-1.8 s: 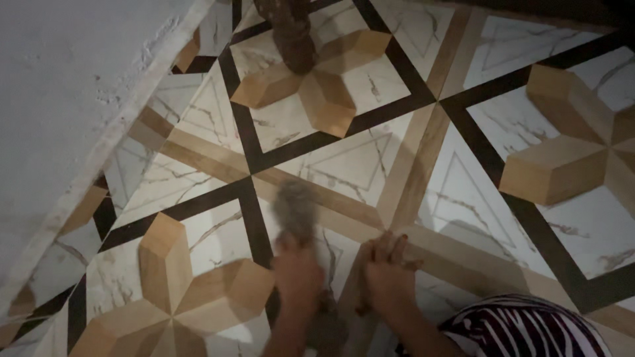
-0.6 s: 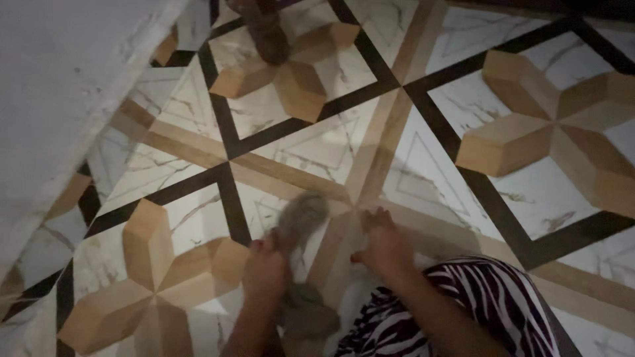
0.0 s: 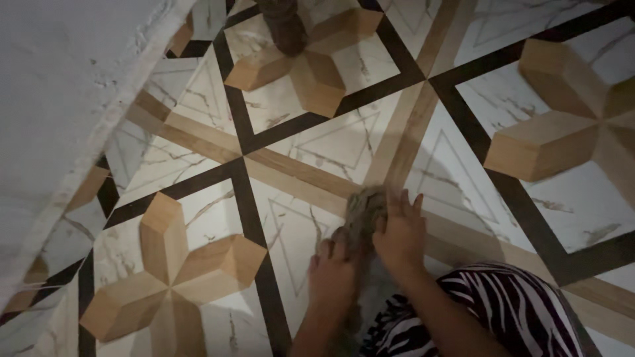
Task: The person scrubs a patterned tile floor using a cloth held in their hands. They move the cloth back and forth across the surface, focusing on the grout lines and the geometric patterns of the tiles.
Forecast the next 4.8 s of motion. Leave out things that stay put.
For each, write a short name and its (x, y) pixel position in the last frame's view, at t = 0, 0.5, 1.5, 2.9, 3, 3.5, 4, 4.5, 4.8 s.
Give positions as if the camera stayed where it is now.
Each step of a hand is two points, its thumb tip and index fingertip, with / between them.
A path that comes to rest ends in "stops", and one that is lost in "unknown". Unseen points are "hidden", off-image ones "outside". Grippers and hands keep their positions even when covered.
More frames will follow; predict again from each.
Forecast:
grey cleaning cloth: (365, 243) (247, 283) (241, 263) (296, 267) (309, 267) (210, 263) (159, 249) (107, 293) (136, 264)
left hand: (348, 271)/(353, 249) (264, 294)/(253, 282) (252, 280)/(237, 261) (291, 295)/(290, 270) (301, 296)/(303, 273) (200, 276)/(206, 254) (148, 253)/(148, 247) (100, 303)/(91, 285) (147, 259)/(130, 263)
right hand: (381, 220)/(392, 191) (357, 222)/(363, 202) (336, 246)/(338, 218) (317, 238)/(309, 221) (317, 243)/(307, 227) (279, 285)/(264, 264) (264, 311)/(237, 261) (262, 299)/(239, 252) (254, 300)/(232, 254)

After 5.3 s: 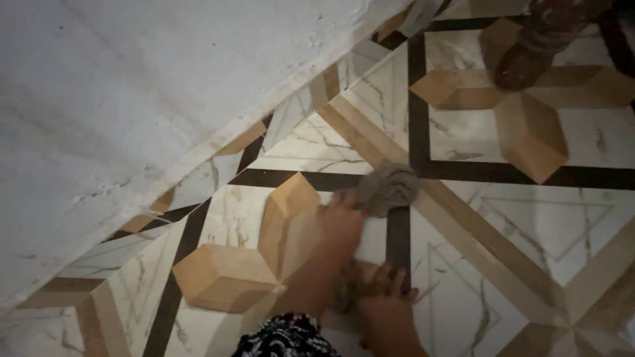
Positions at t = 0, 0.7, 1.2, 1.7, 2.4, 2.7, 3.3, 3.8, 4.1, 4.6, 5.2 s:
grey cleaning cloth: (367, 218) (301, 256) (361, 286) (349, 266) (344, 256) (399, 302) (375, 295) (478, 335) (413, 309) (444, 303) (370, 269)
left hand: (351, 224)/(350, 221) (301, 277)/(293, 273) (348, 290)/(342, 290) (355, 289)/(346, 274) (335, 259)/(338, 239) (398, 320)/(397, 283) (371, 300)/(367, 293) (458, 349)/(456, 328) (397, 330)/(394, 321) (442, 337)/(439, 299) (370, 295)/(364, 280)
right hand: (369, 341)/(364, 277) (372, 339)/(372, 271) (460, 344)/(475, 305) outside/(475, 311) (462, 355)/(474, 296) outside/(489, 300) outside/(544, 344) outside/(529, 340) outside/(531, 340) outside/(533, 335) outside/(531, 332)

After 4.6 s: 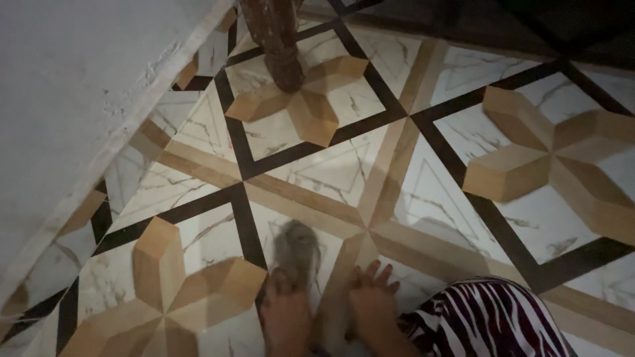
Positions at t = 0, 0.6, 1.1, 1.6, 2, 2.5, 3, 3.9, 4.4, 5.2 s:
grey cleaning cloth: (300, 276) (243, 279) (289, 295) (268, 280) (289, 309) (282, 299) (244, 306) (219, 316) (224, 313) (269, 319)
left hand: (305, 303)/(296, 275) (249, 301)/(242, 291) (280, 302)/(278, 300) (272, 294)/(269, 292) (278, 320)/(276, 314) (287, 316)/(284, 306) (252, 320)/(237, 305) (218, 329)/(214, 312) (219, 328)/(219, 311) (252, 333)/(254, 324)
right hand: (352, 333)/(361, 267) (355, 335)/(360, 266) (348, 337)/(360, 268) (349, 329)/(356, 262) (353, 320)/(352, 263) (367, 332)/(338, 262) (361, 329)/(333, 262) (366, 331)/(332, 262) (334, 287)/(295, 278) (344, 303)/(300, 275)

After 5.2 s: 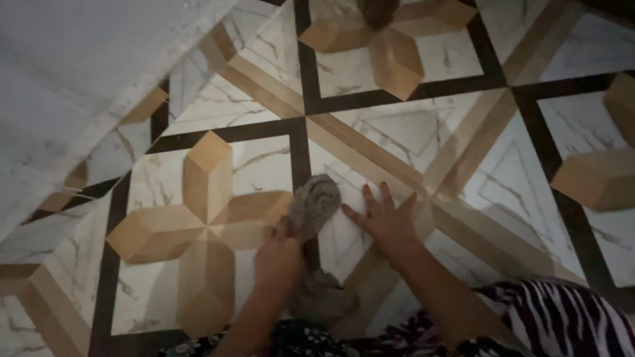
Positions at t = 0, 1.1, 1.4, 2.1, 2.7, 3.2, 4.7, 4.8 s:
grey cleaning cloth: (310, 240) (222, 224) (190, 207) (168, 236) (225, 213) (180, 220) (370, 252) (373, 255)
left hand: (293, 248)/(295, 241) (217, 227)/(220, 221) (180, 214)/(188, 199) (194, 245)/(190, 243) (219, 222)/(214, 224) (192, 232)/(191, 226) (358, 286)/(358, 264) (355, 290)/(353, 258)
right hand: (385, 246)/(347, 209) (297, 268)/(279, 221) (286, 284)/(262, 221) (285, 284)/(262, 223) (302, 291)/(291, 219) (304, 286)/(298, 216) (378, 263)/(384, 222) (372, 270)/(371, 222)

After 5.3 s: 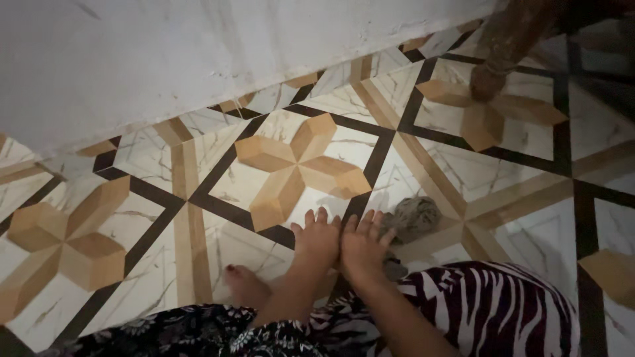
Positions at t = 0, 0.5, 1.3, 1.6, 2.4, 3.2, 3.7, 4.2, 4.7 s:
grey cleaning cloth: (402, 228) (407, 227) (386, 227) (335, 221) (254, 145) (238, 168) (306, 171) (245, 166) (290, 175)
left hand: (334, 237)/(335, 219) (377, 258)/(379, 236) (368, 252)/(369, 238) (316, 233)/(329, 220) (248, 158)/(253, 144) (244, 183)/(235, 172) (295, 186)/(301, 173) (255, 186)/(250, 177) (279, 187)/(279, 182)
right hand: (339, 250)/(359, 217) (386, 240)/(396, 231) (375, 246)/(371, 223) (354, 254)/(349, 228) (321, 243)/(325, 227) (318, 238)/(323, 218) (327, 244)/(332, 213) (319, 249)/(329, 204) (318, 249)/(331, 203)

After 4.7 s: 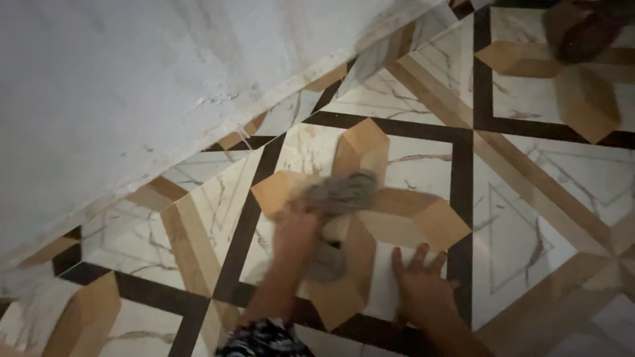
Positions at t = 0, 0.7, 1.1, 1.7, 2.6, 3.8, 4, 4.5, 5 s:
grey cleaning cloth: (329, 216) (354, 238) (380, 257) (509, 295) (530, 304) (458, 306) (394, 285) (295, 212) (185, 211)
left hand: (314, 232)/(311, 222) (358, 270)/(358, 246) (363, 274)/(366, 256) (486, 328)/(487, 312) (512, 344)/(507, 333) (443, 346)/(453, 319) (376, 310)/(381, 286) (280, 228)/(286, 208) (182, 235)/(179, 217)
right hand: (399, 329)/(396, 251) (401, 308)/(400, 250) (482, 351)/(506, 296) (521, 338)/(536, 310) (597, 285)/(591, 262) (544, 295)/(535, 271) (489, 298)/(477, 272) (346, 306)/(348, 252) (345, 302)/(340, 246)

